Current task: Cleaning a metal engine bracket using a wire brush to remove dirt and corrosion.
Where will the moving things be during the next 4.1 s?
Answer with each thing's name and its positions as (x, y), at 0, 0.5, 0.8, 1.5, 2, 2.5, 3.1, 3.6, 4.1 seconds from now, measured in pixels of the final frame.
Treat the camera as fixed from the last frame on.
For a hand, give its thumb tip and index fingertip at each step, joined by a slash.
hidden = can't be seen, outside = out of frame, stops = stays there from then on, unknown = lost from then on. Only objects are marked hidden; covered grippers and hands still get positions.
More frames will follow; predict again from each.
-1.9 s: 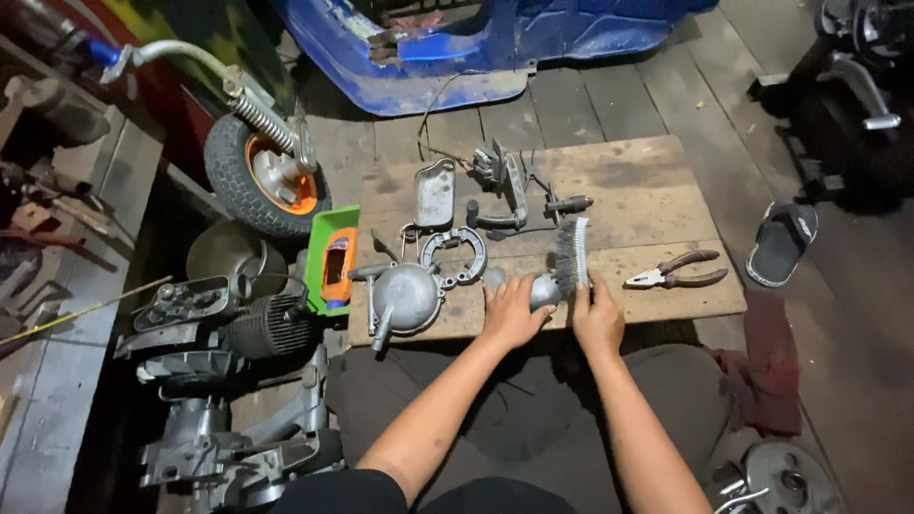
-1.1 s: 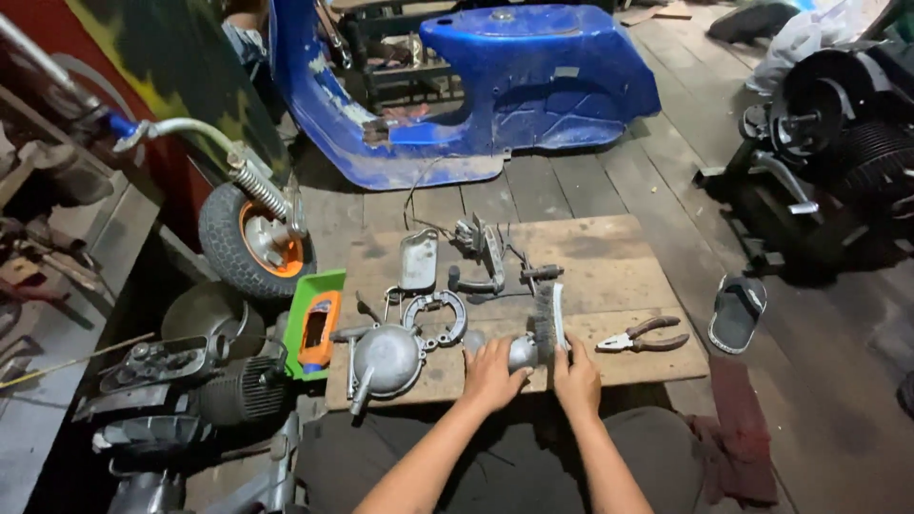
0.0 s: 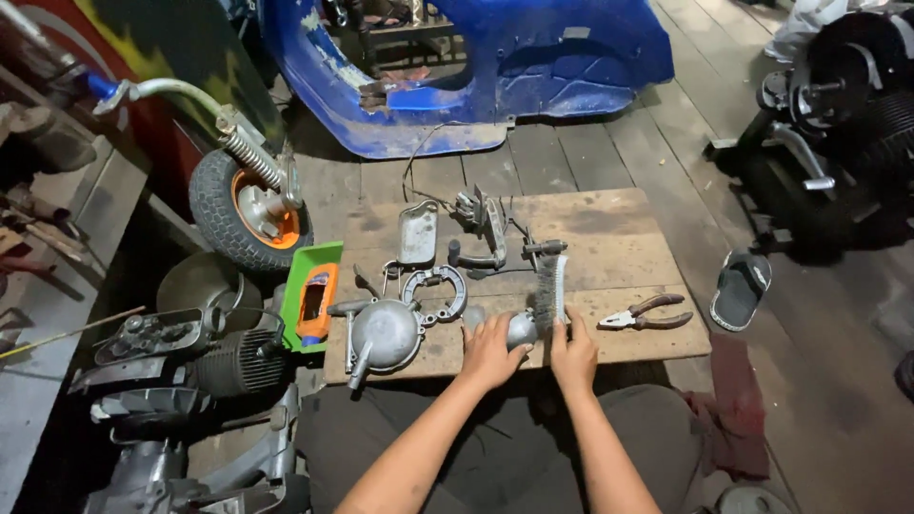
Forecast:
wire brush: (554, 293) (555, 288) (550, 287) (552, 291) (558, 294) (537, 303) (548, 299) (543, 304) (542, 311)
left hand: (524, 349)/(512, 316) (526, 351)/(514, 317) (525, 352)/(512, 319) (525, 356)/(514, 320) (506, 353)/(526, 323) (512, 343)/(500, 310) stops
right hand: (557, 322)/(565, 310) (556, 322)/(565, 307) (552, 321)/(562, 308) (556, 321)/(565, 311) (561, 322)/(570, 315) (540, 328)/(546, 321) (548, 331)/(555, 323) (548, 330)/(555, 323) (546, 335)/(555, 316)

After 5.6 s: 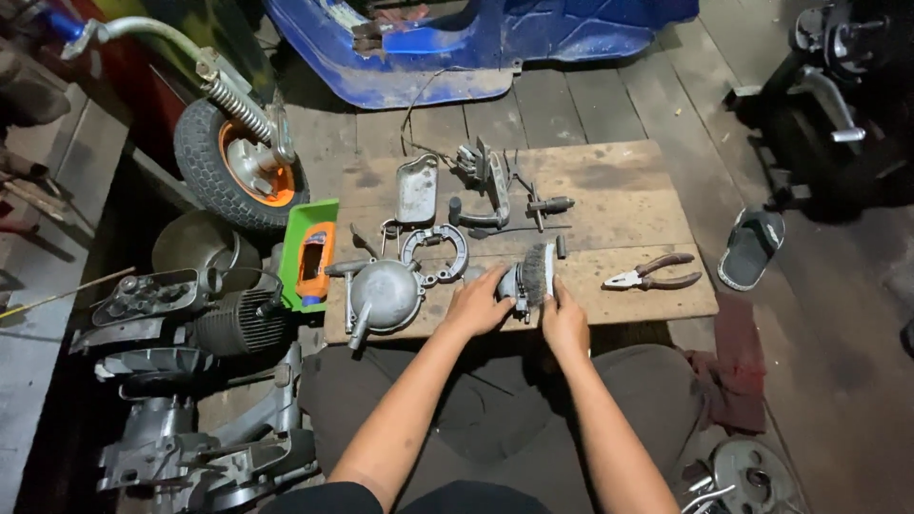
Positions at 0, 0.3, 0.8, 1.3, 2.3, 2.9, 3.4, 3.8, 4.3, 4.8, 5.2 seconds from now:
wire brush: (543, 274) (543, 276) (543, 275) (544, 275) (538, 266) (530, 257) (532, 284) (528, 248) (530, 258) (534, 276) (531, 245)
right hand: (548, 297)/(554, 281) (549, 299)/(556, 283) (549, 299)/(557, 283) (549, 299)/(555, 283) (544, 294)/(551, 278) (538, 284)/(550, 265) (540, 314)/(548, 310) (534, 274)/(544, 278) (537, 283)/(546, 290) (537, 303)/(550, 309) (536, 272)/(546, 277)

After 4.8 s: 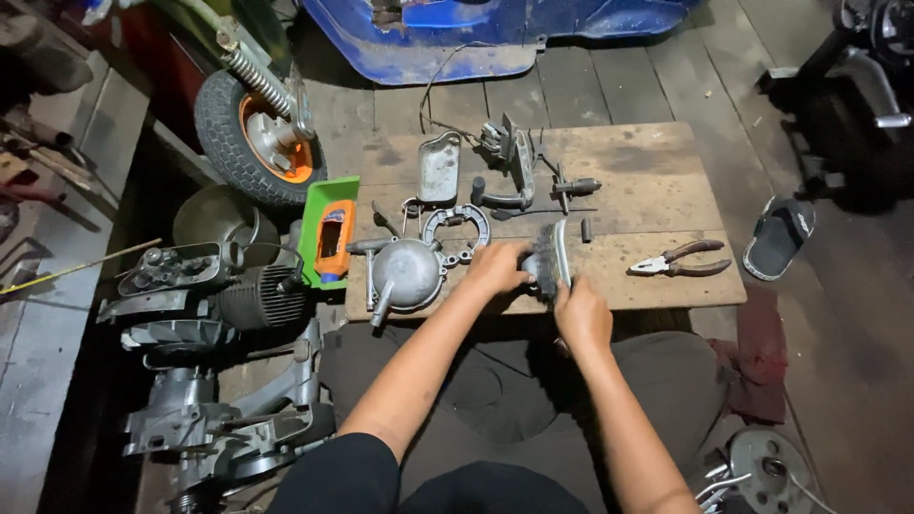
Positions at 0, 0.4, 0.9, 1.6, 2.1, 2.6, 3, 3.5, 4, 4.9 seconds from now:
wire brush: (556, 257) (554, 226) (553, 228) (556, 235) (557, 251) (557, 254) (554, 236) (553, 228) (556, 231) (556, 251)
right hand: (558, 285)/(572, 291) (558, 254)/(568, 259) (556, 261)/(566, 266) (561, 265)/(570, 269) (561, 281)/(571, 287) (562, 286)/(574, 290) (559, 266)/(570, 272) (560, 257)/(570, 261) (562, 260)/(570, 267) (560, 285)/(572, 290)

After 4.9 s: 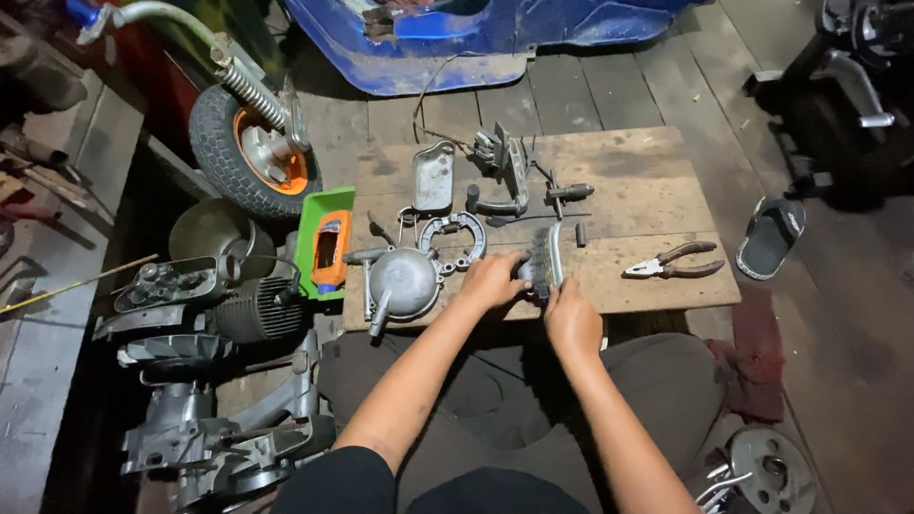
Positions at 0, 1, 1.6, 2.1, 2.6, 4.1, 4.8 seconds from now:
wire brush: (548, 258) (543, 234) (544, 225) (546, 238) (550, 254) (552, 246) (556, 266)
right hand: (553, 292)/(565, 296) (549, 263)/(561, 268) (551, 253)/(559, 257) (554, 268)/(562, 272) (555, 281)/(565, 289) (559, 278)/(568, 287) (561, 295)/(571, 301)

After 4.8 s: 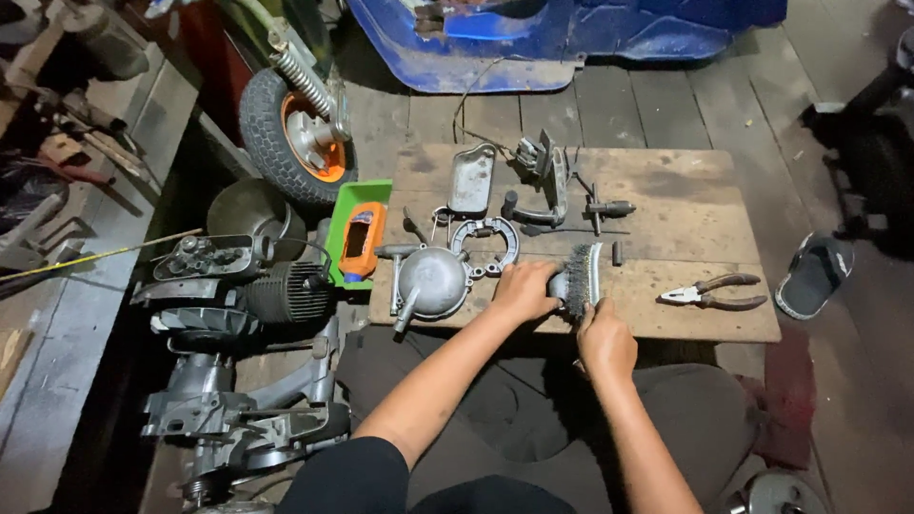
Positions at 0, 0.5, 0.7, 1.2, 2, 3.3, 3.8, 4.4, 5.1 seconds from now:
wire brush: (587, 278) (582, 264) (584, 266) (580, 265) (586, 261) (584, 253) (582, 239) (575, 240) (582, 248)
right hand: (588, 309)/(598, 316) (584, 299)/(595, 307) (586, 297)/(596, 306) (580, 297)/(590, 302) (584, 293)/(597, 299) (585, 283)/(597, 290) (582, 270)/(593, 278) (578, 273)/(589, 279) (583, 283)/(593, 289)

